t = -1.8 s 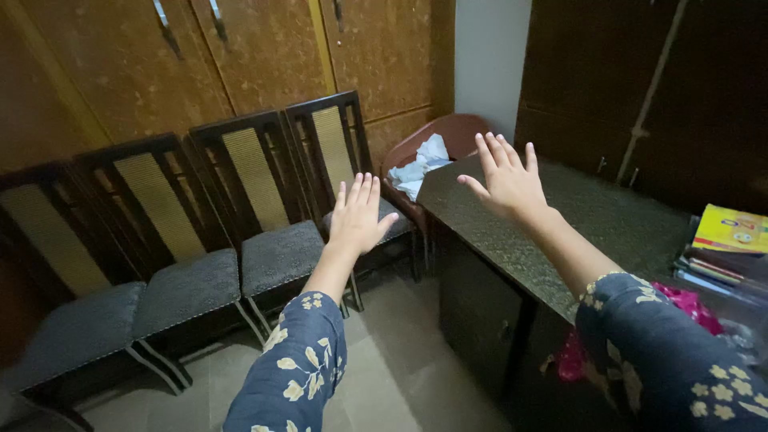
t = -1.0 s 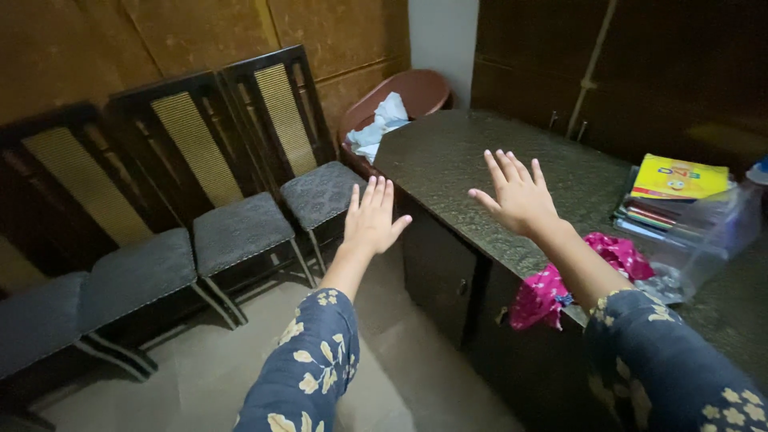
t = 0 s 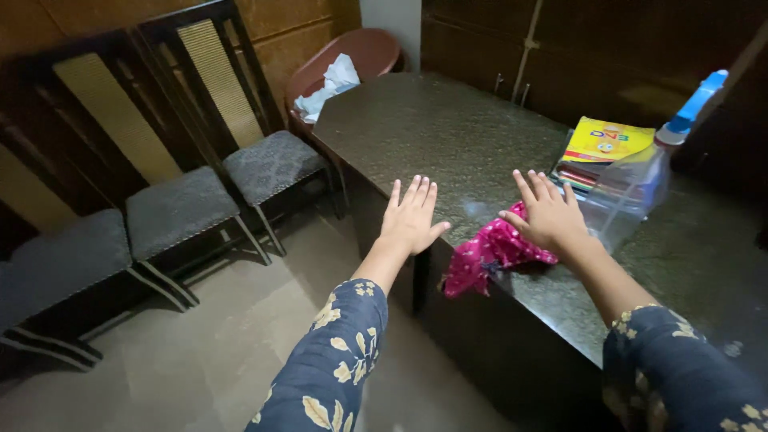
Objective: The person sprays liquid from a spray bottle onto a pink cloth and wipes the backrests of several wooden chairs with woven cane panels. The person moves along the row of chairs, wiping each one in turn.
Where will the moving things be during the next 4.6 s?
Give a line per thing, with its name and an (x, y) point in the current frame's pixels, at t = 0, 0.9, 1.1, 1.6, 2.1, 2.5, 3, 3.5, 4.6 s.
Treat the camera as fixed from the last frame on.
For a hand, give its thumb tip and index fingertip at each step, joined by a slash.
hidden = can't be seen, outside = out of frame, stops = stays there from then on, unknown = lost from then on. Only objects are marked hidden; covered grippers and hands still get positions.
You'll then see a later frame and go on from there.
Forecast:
pink patterned cloth: (494, 248) (484, 228) (482, 231) (462, 217) (454, 169) (467, 174) (484, 207) (532, 191) (545, 189)
left hand: (449, 225)/(432, 181) (459, 226)/(439, 188) (457, 230)/(437, 188) (453, 219)/(428, 152) (482, 214)/(441, 157) (454, 185)/(445, 182) (508, 174)/(476, 128) (558, 153)/(529, 110) (566, 156)/(538, 117)
right hand: (502, 215)/(518, 169) (498, 257)/(499, 236) (490, 249)/(490, 218) (475, 161)/(467, 148) (480, 99)/(468, 70) (547, 136)/(529, 127) (582, 131)/(622, 88) (615, 115)/(764, 58) (614, 120)/(724, 78)

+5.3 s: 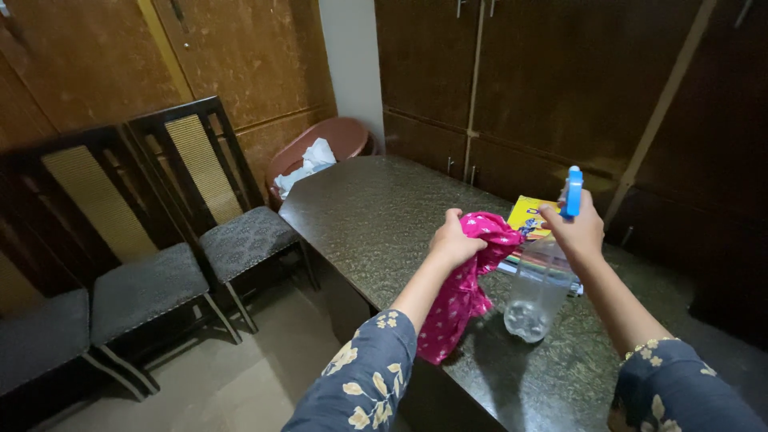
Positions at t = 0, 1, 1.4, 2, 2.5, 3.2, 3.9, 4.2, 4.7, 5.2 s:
pink patterned cloth: (463, 278) (286, 278) (252, 217) (242, 194) (249, 154) (237, 132) (249, 119) (243, 116) (230, 119) (224, 118)
clear spray bottle with blue nozzle: (542, 274) (300, 275) (258, 240) (256, 180) (263, 132) (198, 129) (213, 121) (209, 123) (195, 121) (191, 114)
left hand: (484, 245)/(456, 209) (284, 223)/(254, 202) (249, 192)/(251, 185) (275, 154)/(235, 135) (272, 117)/(247, 102) (203, 95)/(196, 95) (202, 86)/(203, 99) (199, 92)/(199, 103) stops
right hand: (542, 208)/(564, 201) (332, 190)/(333, 187) (270, 171)/(274, 188) (242, 113)/(234, 117) (258, 108)/(255, 121) (230, 113)/(233, 111) (244, 104)/(247, 101) (239, 102)/(240, 100) (227, 106)/(229, 104) (220, 105)/(223, 104)

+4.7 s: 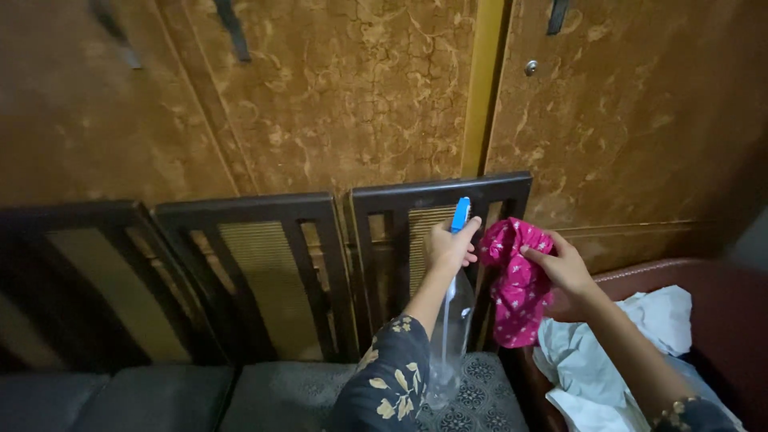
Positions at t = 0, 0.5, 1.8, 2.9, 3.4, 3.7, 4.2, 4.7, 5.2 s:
pink patterned cloth: (516, 278) (501, 264) (503, 265) (503, 203) (419, 192) (439, 186) (512, 187) (460, 210) (480, 212)
clear spray bottle with blue nozzle: (449, 314) (446, 286) (430, 305) (397, 278) (367, 275) (378, 282) (410, 281) (383, 283) (391, 294)
left hand: (478, 218)/(470, 232) (468, 215)/(460, 218) (455, 232)/(444, 235) (423, 226)/(402, 225) (377, 226)/(357, 224) (404, 235)/(383, 232) (425, 228)/(405, 226) (402, 234)/(382, 230) (420, 243)/(404, 236)
right hand: (524, 249)/(526, 235) (508, 234)/(511, 224) (505, 239)/(509, 227) (456, 201)/(460, 177) (379, 217)/(365, 198) (418, 219)/(402, 210) (495, 218)/(477, 211) (437, 223)/(419, 209) (471, 232)/(454, 219)

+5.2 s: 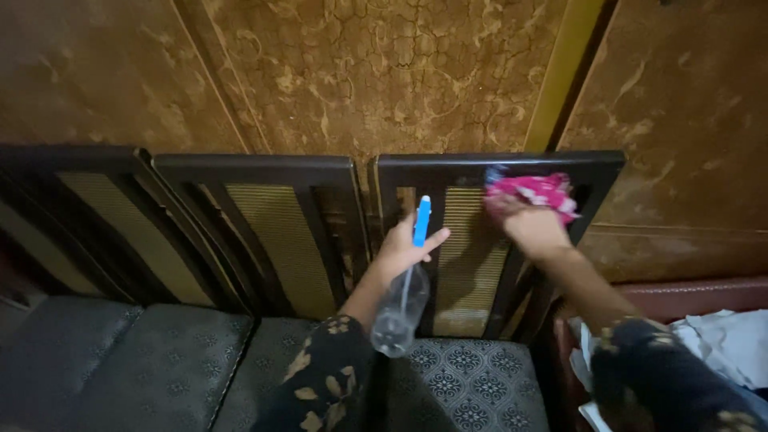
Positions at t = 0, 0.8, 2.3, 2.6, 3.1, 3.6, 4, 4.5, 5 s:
pink patterned cloth: (533, 194) (536, 195) (481, 204) (560, 219) (447, 202) (633, 220) (519, 225) (513, 223) (555, 215)
clear spray bottle with blue nozzle: (403, 293) (436, 301) (403, 273) (412, 282) (414, 271) (426, 292) (463, 275) (449, 273) (469, 281)
left hand: (448, 233)/(428, 218) (478, 223)/(459, 235) (448, 218)/(426, 207) (453, 217)/(433, 211) (444, 203)/(431, 194) (468, 227)/(449, 213) (505, 210)/(488, 202) (497, 214)/(474, 201) (514, 220)/(493, 219)
right hand: (516, 220)/(496, 201) (524, 229)/(498, 198) (489, 194)/(494, 167) (565, 191)/(575, 171) (458, 181)/(457, 163) (637, 189)/(651, 173) (523, 196)/(525, 172) (506, 187)/(513, 167) (549, 179)/(563, 159)

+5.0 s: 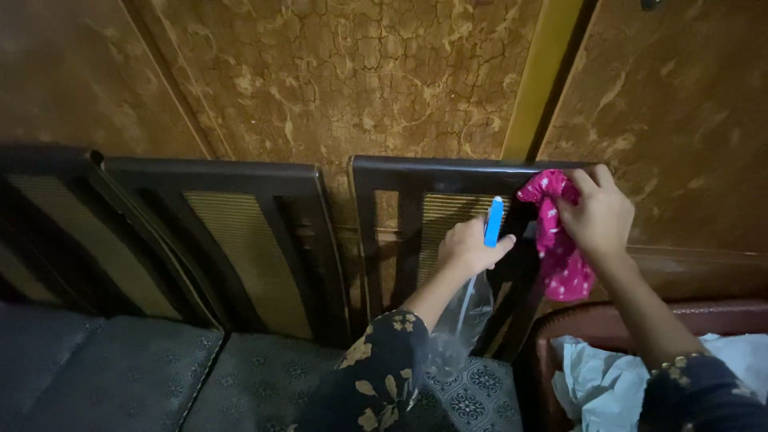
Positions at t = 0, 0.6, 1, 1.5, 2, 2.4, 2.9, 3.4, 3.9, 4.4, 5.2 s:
pink patterned cloth: (557, 235) (464, 234) (412, 229) (538, 241) (585, 203) (556, 203) (583, 221) (577, 201) (526, 311) (552, 293) (528, 312)
clear spray bottle with blue nozzle: (466, 302) (412, 296) (362, 303) (431, 302) (468, 299) (471, 297) (511, 327) (487, 324) (464, 334) (478, 350) (405, 369)
left hand: (513, 240)/(492, 236) (448, 228)/(429, 212) (399, 236)/(379, 224) (467, 232)/(448, 220) (522, 226)/(500, 210) (533, 231)/(512, 207) (577, 277)/(556, 258) (539, 262)/(510, 245) (517, 282)/(483, 271) (524, 282)/(492, 284) (444, 296)/(419, 296)
right hand: (551, 197)/(566, 177) (463, 206)/(460, 186) (411, 192)/(406, 178) (542, 202)/(539, 173) (580, 163)/(586, 156) (557, 203)/(537, 167) (569, 243)/(591, 198) (558, 222)/(556, 172) (519, 328)/(520, 286) (555, 302)/(557, 254) (542, 307)/(534, 266)

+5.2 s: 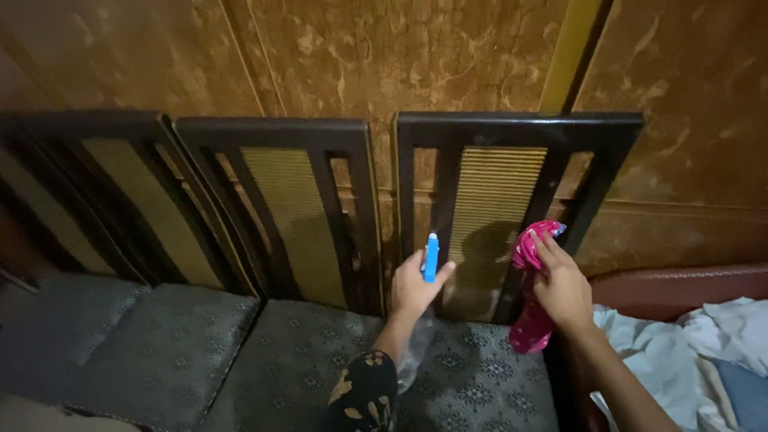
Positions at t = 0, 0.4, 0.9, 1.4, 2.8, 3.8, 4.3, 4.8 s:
pink patterned cloth: (530, 278) (524, 287) (535, 304) (517, 342) (465, 307) (472, 295) (479, 312) (486, 291)
clear spray bottle with blue nozzle: (418, 331) (418, 332) (425, 344) (403, 380) (400, 332) (376, 324) (359, 326) (419, 302)
left hand: (453, 264)/(430, 266) (457, 275)/(436, 262) (472, 286)/(446, 260) (452, 325)/(432, 311) (439, 295)/(425, 300) (411, 289)/(400, 293) (383, 260)/(377, 265) (458, 261)/(450, 260)
right hand: (544, 273)/(537, 236) (532, 280)/(528, 242) (549, 296)/(548, 252) (530, 322)/(535, 286) (472, 285)/(489, 264) (477, 278)/(487, 267) (484, 288)/(495, 271) (498, 276)/(512, 260)

